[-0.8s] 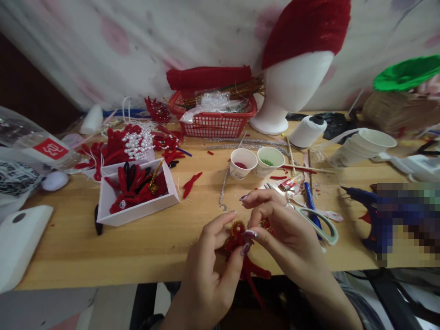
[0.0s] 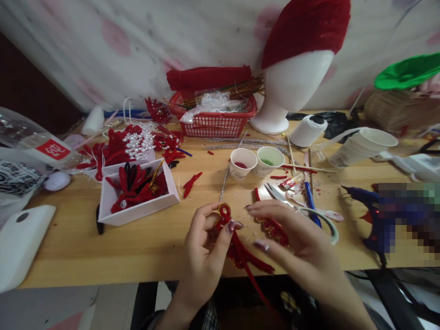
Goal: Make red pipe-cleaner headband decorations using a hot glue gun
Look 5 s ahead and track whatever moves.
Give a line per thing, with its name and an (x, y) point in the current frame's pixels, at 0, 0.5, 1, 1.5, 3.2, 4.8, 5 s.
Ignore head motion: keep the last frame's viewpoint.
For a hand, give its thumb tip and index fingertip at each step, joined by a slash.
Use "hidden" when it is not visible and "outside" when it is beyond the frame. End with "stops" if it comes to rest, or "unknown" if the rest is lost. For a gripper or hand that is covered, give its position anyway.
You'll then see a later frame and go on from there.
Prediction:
red and gold looped pipe-cleaner decoration: (232, 240) (218, 227) (214, 221) (214, 222) (204, 214) (173, 209) hidden
straight red pipe cleaner: (250, 275) (243, 262) (229, 229) (233, 233) (236, 223) (213, 206) hidden
left hand: (230, 220)/(221, 207) (207, 202)/(200, 197) (202, 193)/(196, 189) (202, 193)/(199, 188) (205, 201)/(192, 192) (179, 202)/(155, 196) unknown
right hand: (261, 225)/(259, 205) (248, 253)/(245, 232) (248, 237)/(234, 232) (258, 239)/(237, 234) (278, 227)/(283, 212) (307, 203)/(302, 209) (337, 195)/(333, 210)

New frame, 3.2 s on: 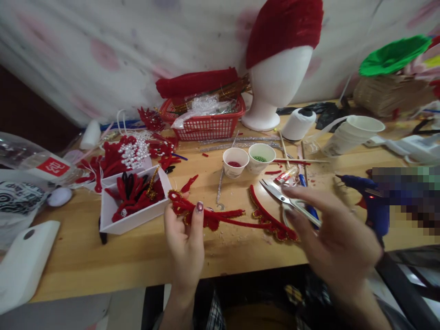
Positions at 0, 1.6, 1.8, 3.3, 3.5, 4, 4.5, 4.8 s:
red and gold looped pipe-cleaner decoration: (199, 214) (168, 213) hidden (199, 212) (202, 213) (206, 214) (212, 219) (209, 220)
straight red pipe cleaner: (230, 221) (207, 206) hidden (226, 220) (227, 220) (230, 215) (227, 219) (226, 222)
left hand: (199, 202)/(187, 195) (172, 206)/(150, 202) unknown
right hand: (269, 220)/(271, 206) (296, 195)/(292, 201) (325, 185)/(322, 199) (262, 223)/(236, 226) (262, 223)/(238, 225) (255, 221)/(237, 216) (255, 219)/(237, 221) (256, 223)/(236, 228)

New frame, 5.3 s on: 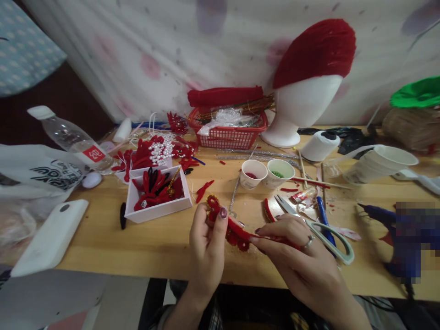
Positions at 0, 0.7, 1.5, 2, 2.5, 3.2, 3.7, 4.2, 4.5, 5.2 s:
red and gold looped pipe-cleaner decoration: (228, 225) (242, 229) (253, 239) (239, 234) (230, 237) stops
straight red pipe cleaner: (243, 235) (258, 241) (238, 315) (218, 297) (210, 297) (204, 307) (204, 313) stops
blue hot glue gun: (402, 229) (402, 229) (402, 229) (402, 229) (434, 234) (295, 258) stops
left hand: (222, 209)/(223, 219) (239, 202)/(235, 211) (271, 235)/(264, 222) (261, 226)/(247, 218) (249, 230)/(240, 228) (247, 236)/(246, 242) (236, 234)/(238, 240) (239, 235)/(239, 241) (241, 240)/(239, 239) (240, 242)/(238, 239)
right hand: (271, 243)/(252, 244) (280, 250)/(268, 249) (278, 245)/(266, 228) (380, 232)/outside (393, 240)/(408, 250) (292, 265)/(289, 250) stops

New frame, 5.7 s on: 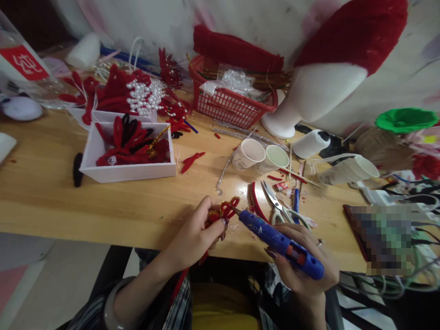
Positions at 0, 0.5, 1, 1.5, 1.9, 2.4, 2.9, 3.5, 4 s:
straight red pipe cleaner: (180, 281) (182, 280) (185, 279) stops

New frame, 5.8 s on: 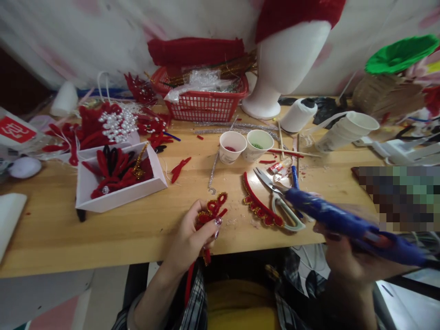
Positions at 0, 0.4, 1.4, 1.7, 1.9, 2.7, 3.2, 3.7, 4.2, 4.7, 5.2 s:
red and gold looped pipe-cleaner decoration: (209, 215) (211, 217) (242, 212) (238, 212) (235, 224) (210, 202) stops
straight red pipe cleaner: (190, 277) (189, 280) (195, 228) (203, 188) (219, 189) (184, 190) stops
blue hot glue gun: (347, 225) (323, 200) (312, 194) (306, 194) (288, 189) (261, 214) (259, 215) (258, 216) (257, 216) (259, 224) (256, 225)
left hand: (223, 219)/(211, 215) (235, 227)/(220, 206) (192, 231)/(200, 233) (219, 201)/(216, 195) (234, 202)/(233, 207) (196, 194)/(199, 196) (197, 193)/(201, 198) (197, 194)/(201, 198) (198, 194)/(202, 199) (196, 194)/(199, 196) (196, 194)/(198, 195)
right hand: (277, 223)/(280, 206) (290, 206)/(289, 204) (273, 194)/(273, 197) (267, 195)/(268, 200) (252, 194)/(254, 195) (249, 217)/(252, 227) (241, 218)/(255, 228) (238, 220)/(255, 230) (243, 222)/(254, 230) (241, 228)/(255, 234) (238, 230)/(254, 234)

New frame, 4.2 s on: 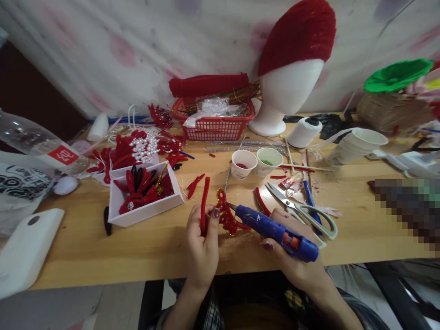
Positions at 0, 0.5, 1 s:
blue hot glue gun: (275, 232) (277, 240) (274, 242)
right hand: (262, 237)/(273, 247) (260, 244)/(274, 251) (257, 246)/(273, 251)

